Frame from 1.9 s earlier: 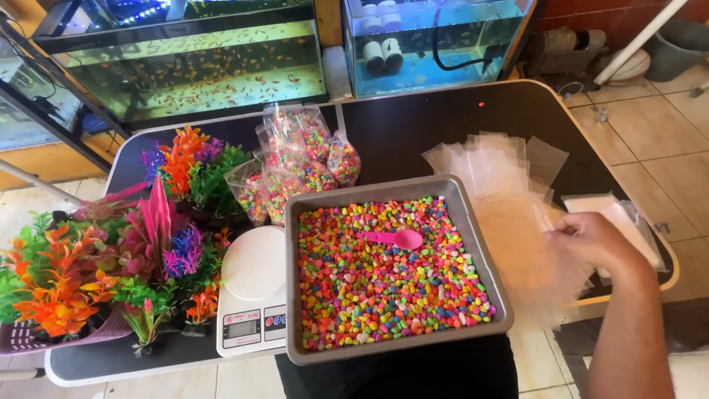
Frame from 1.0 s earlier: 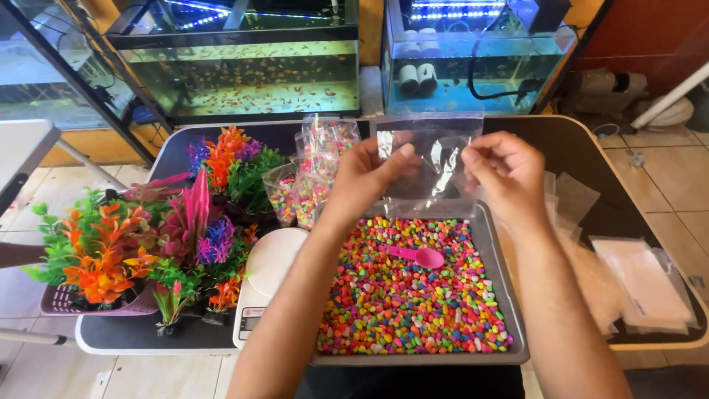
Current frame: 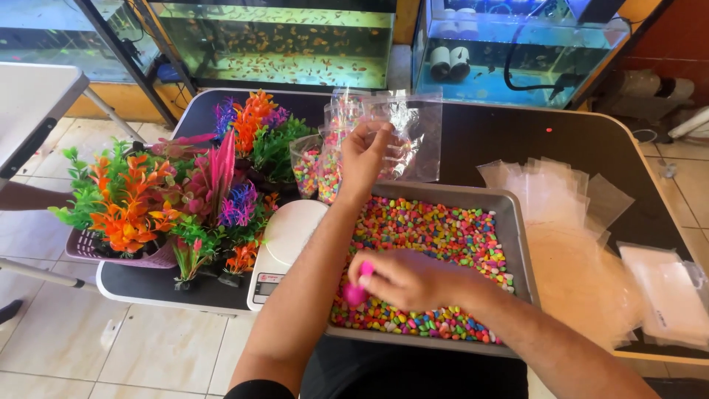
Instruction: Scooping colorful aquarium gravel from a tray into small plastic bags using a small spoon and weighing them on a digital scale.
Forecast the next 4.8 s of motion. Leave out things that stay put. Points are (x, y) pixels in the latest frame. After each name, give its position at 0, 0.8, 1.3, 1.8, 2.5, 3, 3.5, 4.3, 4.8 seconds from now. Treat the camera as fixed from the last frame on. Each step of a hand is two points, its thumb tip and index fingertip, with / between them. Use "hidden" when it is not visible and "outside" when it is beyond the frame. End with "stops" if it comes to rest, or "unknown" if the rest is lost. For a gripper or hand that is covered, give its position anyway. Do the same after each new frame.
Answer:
clear plastic bag: (403, 139) (402, 137) (402, 136) (401, 139) (397, 137) (408, 144) (435, 159) (442, 194) (442, 191)
small pink plastic spoon: (359, 286) (417, 232) (388, 225) (439, 197) (435, 215) (428, 222) (452, 202) (488, 178) (465, 170)
left hand: (388, 124)/(390, 127) (386, 125)/(389, 127) (386, 123)/(389, 126) (391, 127)/(389, 123) (391, 124)/(395, 128) (405, 129)/(405, 134) (425, 157)/(426, 155) (443, 191)/(444, 192) (444, 155)/(450, 175)
right hand: (366, 271)/(351, 271) (416, 219)/(411, 218) (392, 227)/(389, 228) (438, 191)/(435, 197) (430, 211)/(431, 220) (418, 218)/(423, 226) (454, 172)/(450, 181) (498, 150)/(487, 158) (469, 152)/(464, 155)

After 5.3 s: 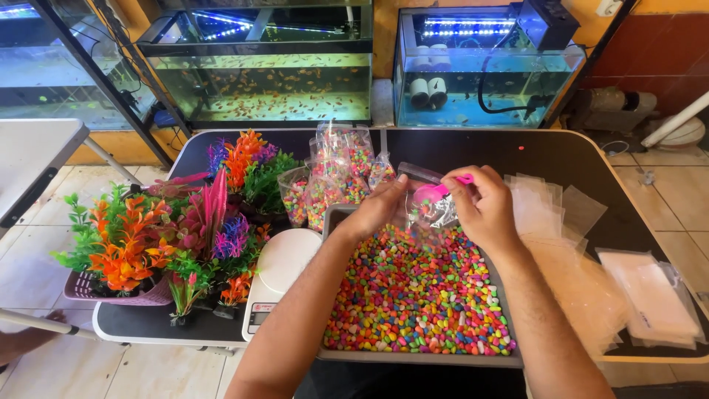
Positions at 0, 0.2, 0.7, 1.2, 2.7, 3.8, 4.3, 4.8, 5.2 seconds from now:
clear plastic bag: (422, 203) (418, 197) (408, 175) (422, 164) (400, 154) (427, 171) (437, 216) (446, 227) (433, 229)
small pink plastic spoon: (441, 188) (462, 181) (450, 194) (468, 202) (416, 249) (460, 207) (482, 184) (456, 206) (438, 212)
left hand: (407, 170)/(425, 187) (398, 166)/(422, 180) (363, 152)/(406, 151) (419, 187)/(427, 193) (404, 183)/(405, 169) (412, 207)/(418, 185) (415, 246)/(428, 228) (423, 263)/(432, 249) (431, 212)/(432, 228)
right hand: (445, 176)/(444, 178) (480, 164)/(469, 169) (429, 195)/(428, 198) (454, 175)/(450, 184) (411, 231)/(412, 246) (472, 172)/(459, 185) (515, 159)/(497, 166) (475, 176)/(462, 189) (445, 191)/(436, 200)

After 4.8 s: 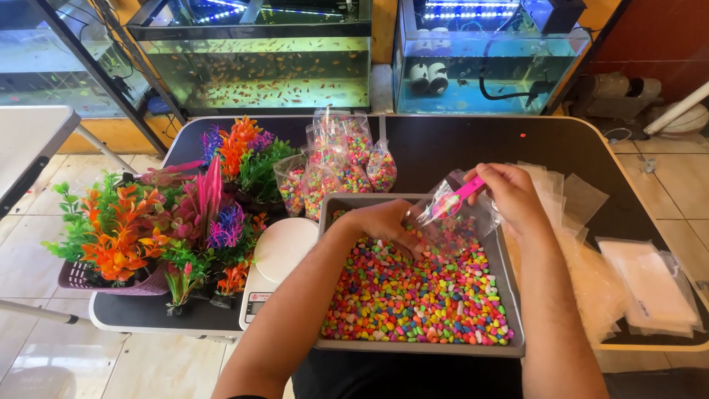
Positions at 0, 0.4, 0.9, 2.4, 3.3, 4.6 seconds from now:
clear plastic bag: (449, 216) (435, 218) (430, 216) (418, 165) (372, 164) (367, 170)
small pink plastic spoon: (459, 195) (441, 201) (432, 203) (467, 183) (432, 215) (400, 245)
left hand: (425, 252)/(434, 239) (434, 201)/(434, 217) (423, 184)/(434, 214) (408, 161)/(422, 170) (386, 203)/(389, 184) (383, 209)/(385, 192)
right hand: (480, 164)/(465, 177) (448, 179)/(439, 188) (437, 182)/(431, 198) (439, 185)/(442, 186) (419, 195)/(417, 201) (401, 230)/(402, 244)

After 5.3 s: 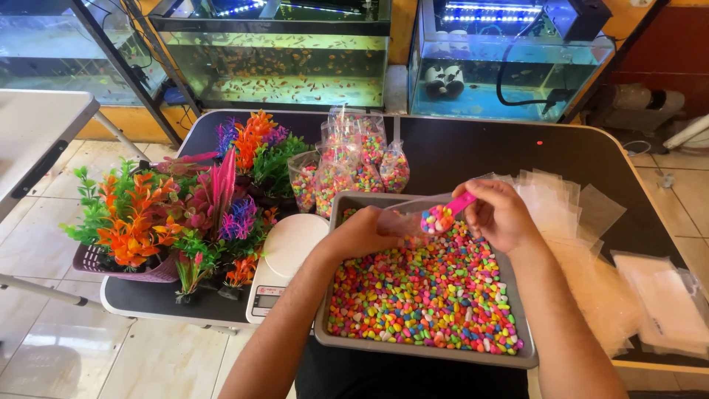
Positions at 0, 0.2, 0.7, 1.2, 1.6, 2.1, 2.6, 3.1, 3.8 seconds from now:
small pink plastic spoon: (451, 209) (455, 199) (445, 197) (445, 196) (445, 197) (442, 202) (439, 203) (414, 198) (457, 229)
left hand: (410, 247)/(407, 232) (412, 235)/(410, 225) (398, 200)/(404, 212) (387, 214)/(398, 205) (403, 230)/(406, 230) (405, 234)/(407, 226) (400, 227)/(401, 224) (399, 226)/(397, 223) (392, 225)/(394, 218)
right hand: (469, 183)/(455, 192) (479, 177)/(463, 182) (473, 176)/(458, 179) (472, 178)/(456, 180) (469, 179)/(454, 180) (461, 180)/(447, 183) (461, 178)/(447, 187) (433, 198)/(419, 196) (467, 211)/(468, 232)

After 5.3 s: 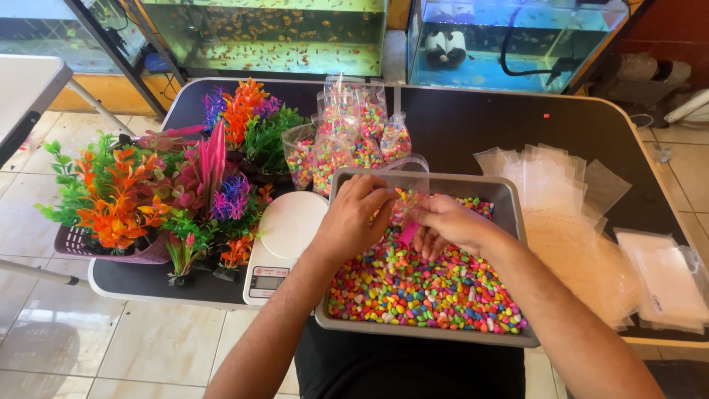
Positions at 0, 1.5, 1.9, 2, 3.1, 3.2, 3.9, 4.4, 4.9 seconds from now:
clear plastic bag: (401, 193) (409, 198) (406, 199) (406, 198) (424, 185) (425, 181) (410, 166) (412, 162) (403, 163)
small pink plastic spoon: (410, 232) (425, 178) (419, 179) (418, 182) (474, 182) (474, 181) (467, 189) (461, 189) (458, 188)
left hand: (394, 202)/(395, 199) (398, 206)/(401, 204) (396, 205)/(398, 203) (396, 205)/(399, 201) (416, 220)/(382, 139) (425, 224)/(418, 173) (413, 199)/(416, 182) (411, 196)/(414, 183) (412, 208)/(416, 184)
right hand: (412, 213)/(404, 225) (442, 160)/(428, 164) (427, 173)/(418, 170) (427, 176)/(416, 173) (439, 189)/(446, 189) (438, 189)/(444, 189) (427, 193)/(425, 185) (421, 196)/(421, 177) (422, 203)/(425, 187)

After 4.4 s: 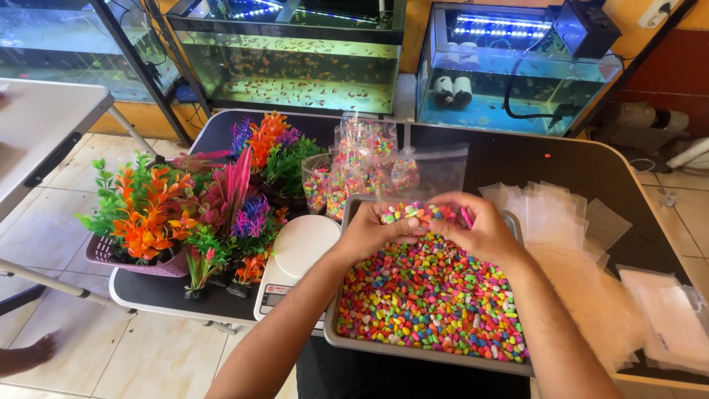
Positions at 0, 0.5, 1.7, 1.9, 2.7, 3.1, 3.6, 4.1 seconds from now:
clear plastic bag: (421, 191) (412, 192) (384, 171) (374, 167) (380, 170) (379, 168) (384, 170) (387, 174)
small pink plastic spoon: (466, 217) (463, 217) (442, 215) (395, 250) (406, 271) (404, 269) (432, 223) (461, 233)
left hand: (420, 222)/(422, 210) (420, 233)/(424, 212) (402, 202)/(398, 190) (392, 193)/(388, 184) (398, 196)/(391, 185) (399, 197)/(392, 186) (401, 202)/(396, 189) (404, 203)/(398, 191)
right hand: (429, 222)/(429, 205) (430, 229)/(432, 214) (436, 218)/(434, 218) (401, 249)/(394, 249) (404, 261)/(402, 273) (399, 264)/(399, 276) (437, 216)/(431, 223) (453, 222)/(454, 231)

